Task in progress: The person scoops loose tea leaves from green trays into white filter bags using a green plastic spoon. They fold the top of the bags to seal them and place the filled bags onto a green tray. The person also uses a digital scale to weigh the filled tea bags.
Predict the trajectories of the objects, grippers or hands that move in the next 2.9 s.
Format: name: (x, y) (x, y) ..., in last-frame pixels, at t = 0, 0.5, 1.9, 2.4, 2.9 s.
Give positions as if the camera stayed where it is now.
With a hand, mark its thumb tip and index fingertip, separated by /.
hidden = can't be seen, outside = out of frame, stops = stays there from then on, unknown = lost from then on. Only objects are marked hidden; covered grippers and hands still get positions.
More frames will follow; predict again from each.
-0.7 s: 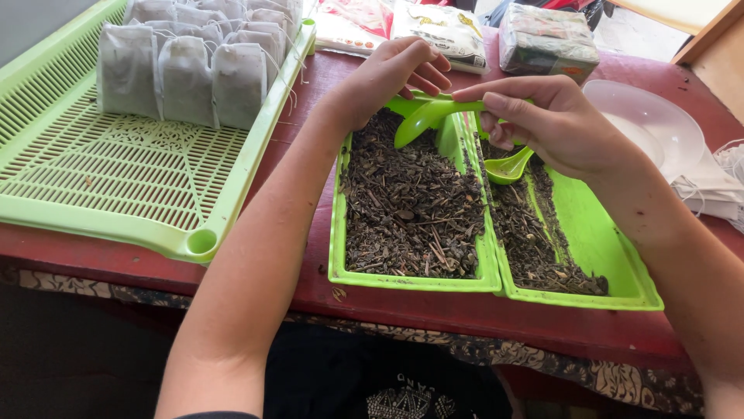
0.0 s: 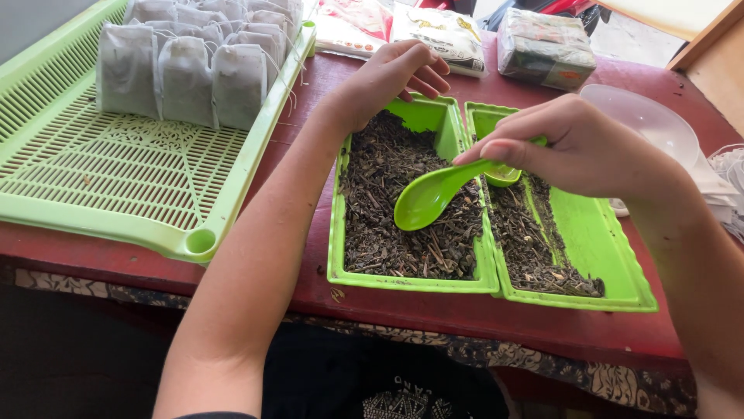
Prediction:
green plastic spoon: (451, 180) (442, 166) (449, 120) (455, 171) (441, 141)
right hand: (486, 154)/(458, 159) (474, 158)/(449, 151) (486, 106)/(464, 106) (488, 151)/(459, 161) (480, 130)/(448, 136)

